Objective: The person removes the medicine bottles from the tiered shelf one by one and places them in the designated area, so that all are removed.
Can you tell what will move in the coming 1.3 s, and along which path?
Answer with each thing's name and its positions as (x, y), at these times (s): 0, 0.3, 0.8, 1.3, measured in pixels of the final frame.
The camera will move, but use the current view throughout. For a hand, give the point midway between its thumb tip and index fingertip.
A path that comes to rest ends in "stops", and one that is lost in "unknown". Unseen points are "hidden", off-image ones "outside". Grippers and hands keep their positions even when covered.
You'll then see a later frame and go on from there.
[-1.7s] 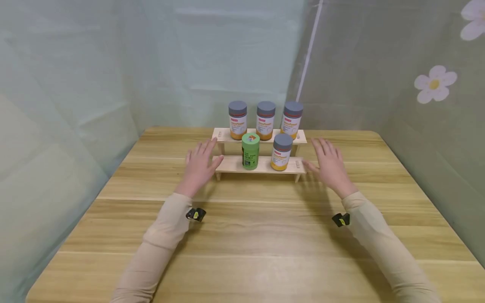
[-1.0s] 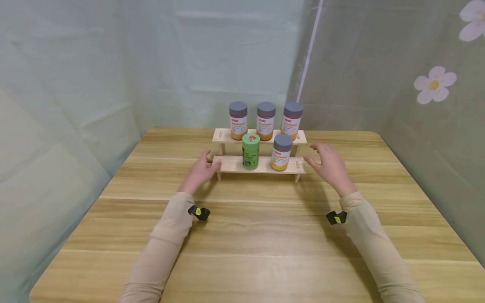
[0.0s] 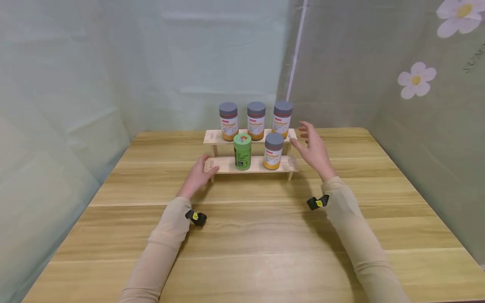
right hand: (287, 129) (284, 122) (279, 117) (276, 115)

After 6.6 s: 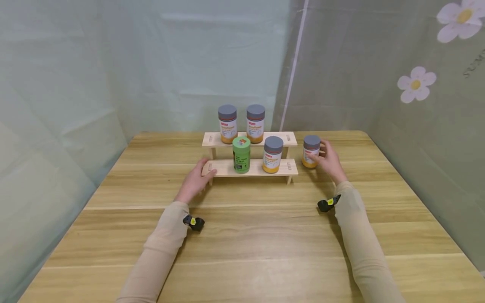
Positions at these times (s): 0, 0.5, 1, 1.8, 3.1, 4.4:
right hand: (306, 146) (307, 147) (308, 148) (312, 142) (287, 127) (254, 115)

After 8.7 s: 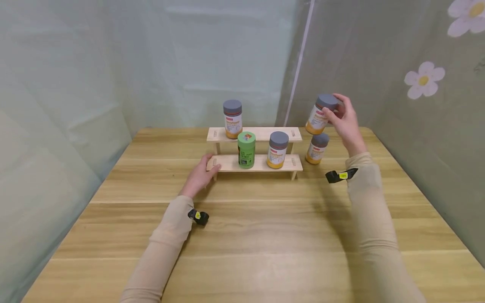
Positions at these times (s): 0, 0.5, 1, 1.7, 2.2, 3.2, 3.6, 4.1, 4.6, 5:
gray-capped white and orange medicine bottle: (321, 114) (335, 117) (344, 120) (348, 132) (344, 140) (340, 148) stops
right hand: (320, 100) (334, 105) (346, 109) (349, 121) (345, 128) (339, 137) stops

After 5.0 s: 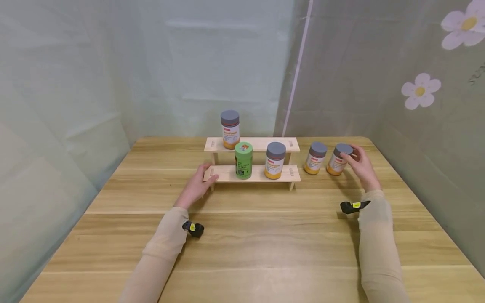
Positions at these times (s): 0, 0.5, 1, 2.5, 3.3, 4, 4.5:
right hand: (340, 147) (344, 141) (334, 136) (295, 132) (274, 126) (256, 124) (242, 125)

